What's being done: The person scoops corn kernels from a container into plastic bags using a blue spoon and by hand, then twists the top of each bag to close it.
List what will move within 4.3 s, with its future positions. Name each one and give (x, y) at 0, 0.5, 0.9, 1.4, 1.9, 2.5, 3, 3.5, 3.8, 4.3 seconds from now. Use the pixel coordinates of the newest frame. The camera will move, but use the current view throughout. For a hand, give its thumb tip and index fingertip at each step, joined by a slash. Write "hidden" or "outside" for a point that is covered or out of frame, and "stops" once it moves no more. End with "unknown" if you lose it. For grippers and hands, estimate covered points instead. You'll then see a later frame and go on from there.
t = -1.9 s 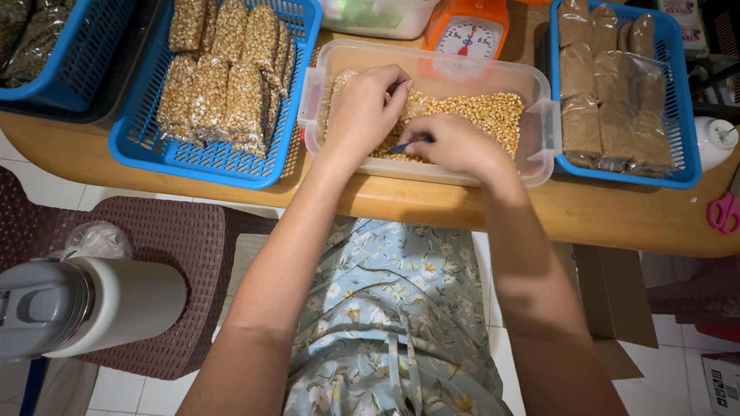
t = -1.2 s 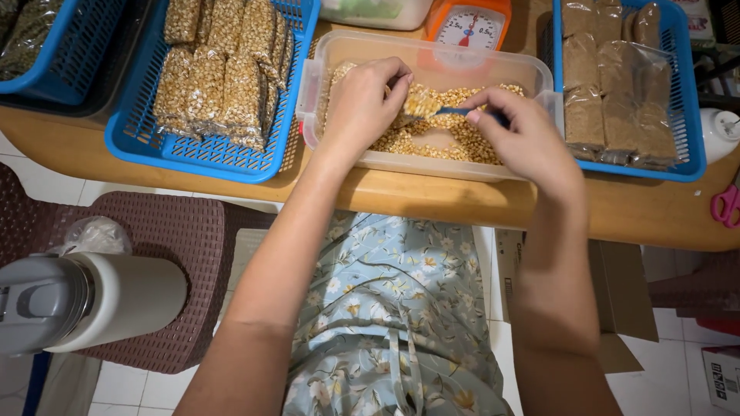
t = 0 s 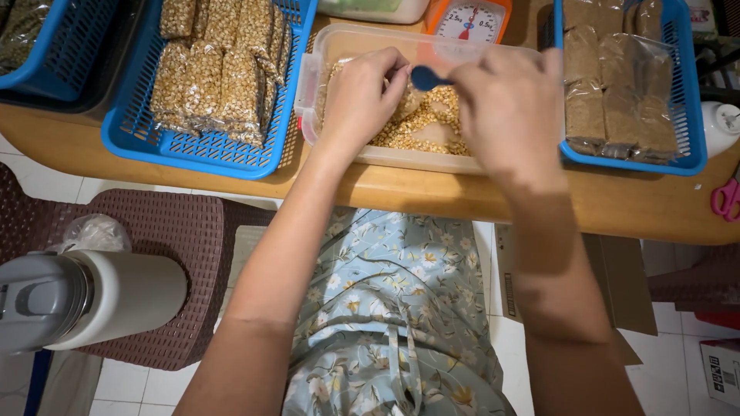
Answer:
small blue plastic spoon: (439, 80) (457, 118) (406, 135) (432, 127) (473, 86) (414, 86) (458, 93) (473, 138) (415, 140) (456, 130)
clear plastic bag of corn kernels: (407, 102) (409, 98) (410, 94) (414, 95) (422, 85) (405, 100) (416, 105) (419, 94) (418, 87) (418, 94)
left hand: (406, 69)/(399, 83) (405, 69)/(399, 83) (404, 70)/(399, 82) (404, 71)/(401, 83) (415, 67)/(413, 71) stops
right hand: (460, 82)/(451, 81) (470, 116)/(466, 113) (409, 137)/(399, 131) (434, 130)/(423, 127) (482, 92)/(471, 83) (420, 89)/(426, 86) (468, 102)/(475, 98) (489, 134)/(485, 131) (424, 133)/(414, 139) (469, 126)/(459, 122)

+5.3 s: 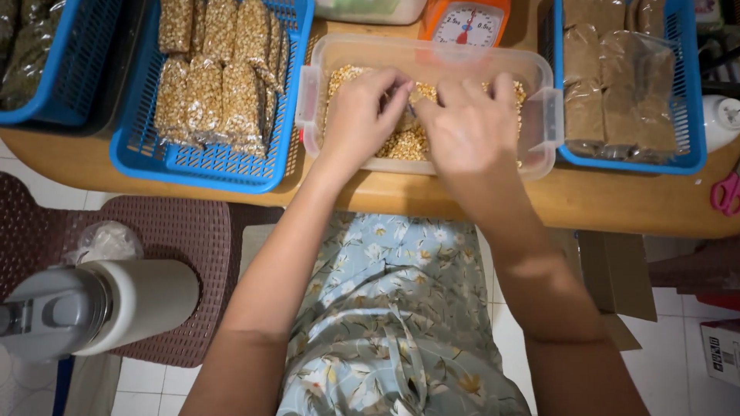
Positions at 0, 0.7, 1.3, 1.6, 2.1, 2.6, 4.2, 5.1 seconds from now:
clear plastic bag of corn kernels: (408, 113) (417, 118) (414, 101) (422, 96) outside hidden outside (437, 98)
left hand: (409, 85)/(408, 92) (423, 84)/(419, 95) (433, 121)/(423, 56) (427, 123)/(425, 106) (431, 110)/(401, 50) (414, 101)/(403, 68) (414, 100)/(409, 80) (433, 107)/(427, 109)
right hand: (432, 109)/(423, 109) (446, 132)/(455, 110) (433, 45)/(419, 51) (433, 61)/(441, 32) outside unknown

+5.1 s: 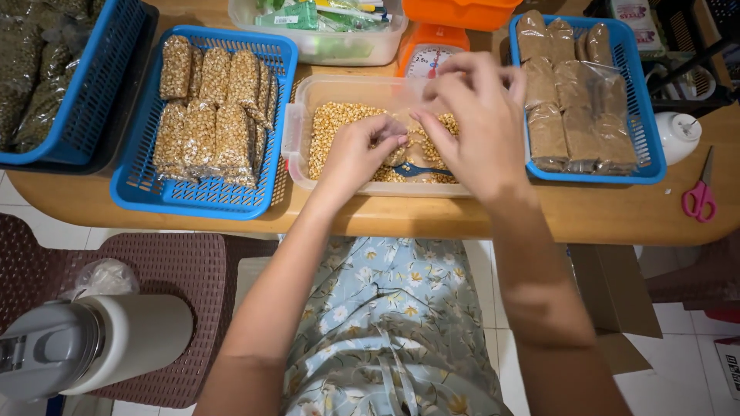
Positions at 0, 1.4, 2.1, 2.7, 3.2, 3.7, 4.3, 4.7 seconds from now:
clear plastic bag of corn kernels: (406, 129) (381, 136) (387, 140) (394, 134) (391, 139) (392, 145) stops
left hand: (406, 138)/(401, 140) (352, 90)/(378, 72) (357, 97)/(382, 80) (359, 92)/(383, 85) (358, 93)/(374, 102) stops
right hand: (415, 109)/(432, 100) (403, 164)/(397, 152) (396, 171)/(388, 137) (398, 155)/(394, 148) (392, 152)/(410, 158) (389, 156)/(410, 152) stops

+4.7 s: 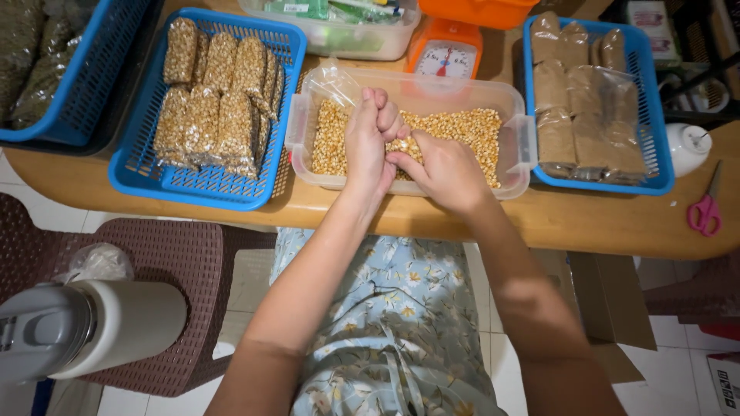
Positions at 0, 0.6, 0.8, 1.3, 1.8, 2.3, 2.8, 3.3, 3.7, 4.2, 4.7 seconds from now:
clear plastic bag of corn kernels: (400, 144) (435, 140) (428, 149) (410, 130) (396, 129) (401, 133) (403, 127) (407, 127) (408, 129) (403, 134) (403, 137)
left hand: (363, 88)/(381, 104) (450, 134)/(445, 148) (441, 132)/(446, 150) (395, 91)/(414, 108) (366, 85)/(386, 87) (373, 88)/(389, 94) (372, 86)/(387, 91) (380, 92)/(395, 96) (375, 97)/(391, 97) (367, 94)/(388, 102) (367, 95)/(386, 110)
right hand: (394, 154)/(412, 150) (449, 113)/(441, 107) (459, 112)/(451, 115) (399, 163)/(411, 103) (409, 158)/(405, 148) (409, 169)/(398, 141) (408, 145)/(408, 140) (412, 145)/(403, 130) (407, 142)/(413, 140) (396, 147)/(413, 131) (392, 149)/(413, 135)

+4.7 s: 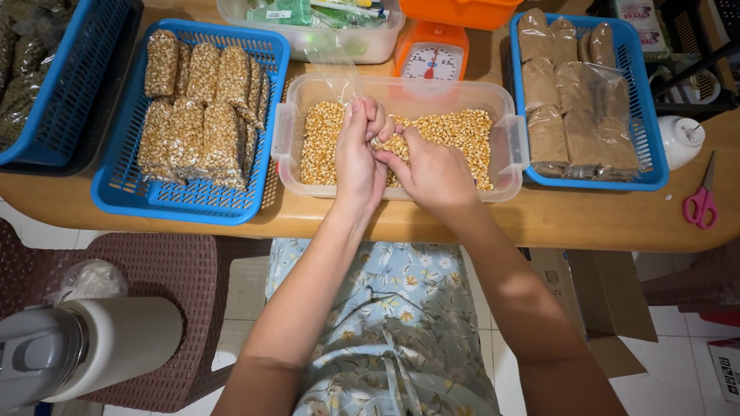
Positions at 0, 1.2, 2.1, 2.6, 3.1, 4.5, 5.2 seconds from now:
clear plastic bag of corn kernels: (391, 143) (391, 143) (426, 149) (401, 148) (387, 135) (400, 132) (402, 136)
left hand: (352, 103)/(372, 117) (354, 101)/(372, 119) (434, 136)/(434, 158) (386, 105)/(400, 119) (348, 96)/(363, 104) (357, 104)/(375, 102) (363, 104)/(388, 98)
right hand: (381, 156)/(402, 141) (382, 155)/(401, 139) (439, 115)/(417, 114) (434, 117)/(420, 94) (388, 163)/(385, 141) (394, 141)/(404, 143) (395, 140)/(407, 141)

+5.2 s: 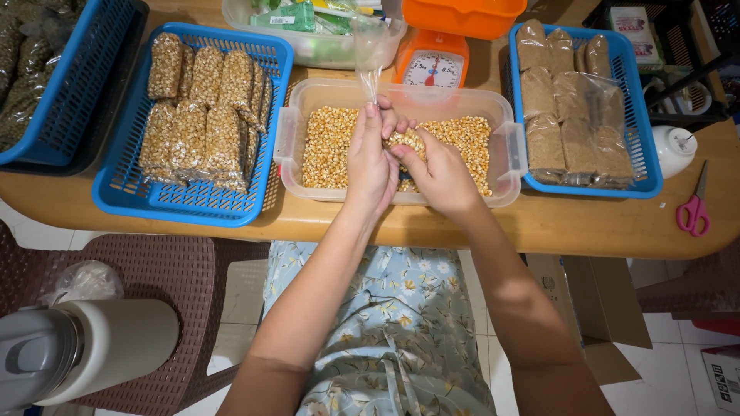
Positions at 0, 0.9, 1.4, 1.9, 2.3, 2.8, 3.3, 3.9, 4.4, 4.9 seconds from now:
clear plastic bag of corn kernels: (402, 141) (403, 144) (402, 144) (401, 144) (400, 144) (402, 145) (405, 152) (425, 160) (428, 160) (421, 161)
left hand: (365, 108)/(389, 104) (373, 109)/(393, 112) (373, 109)/(392, 112) (372, 109)/(391, 112) (372, 109)/(390, 112) (373, 108)/(393, 110) (377, 105)/(399, 113) (434, 146)/(437, 157) (434, 154)/(443, 158) (432, 146)/(439, 147)
right hand: (396, 145)/(407, 145) (394, 151)/(409, 139) (392, 152)/(410, 137) (393, 152)/(410, 138) (394, 152)/(410, 139) (393, 152)/(409, 139) (411, 130)/(395, 108) (466, 116)/(450, 126) (468, 116)/(454, 126) (469, 111)/(448, 107)

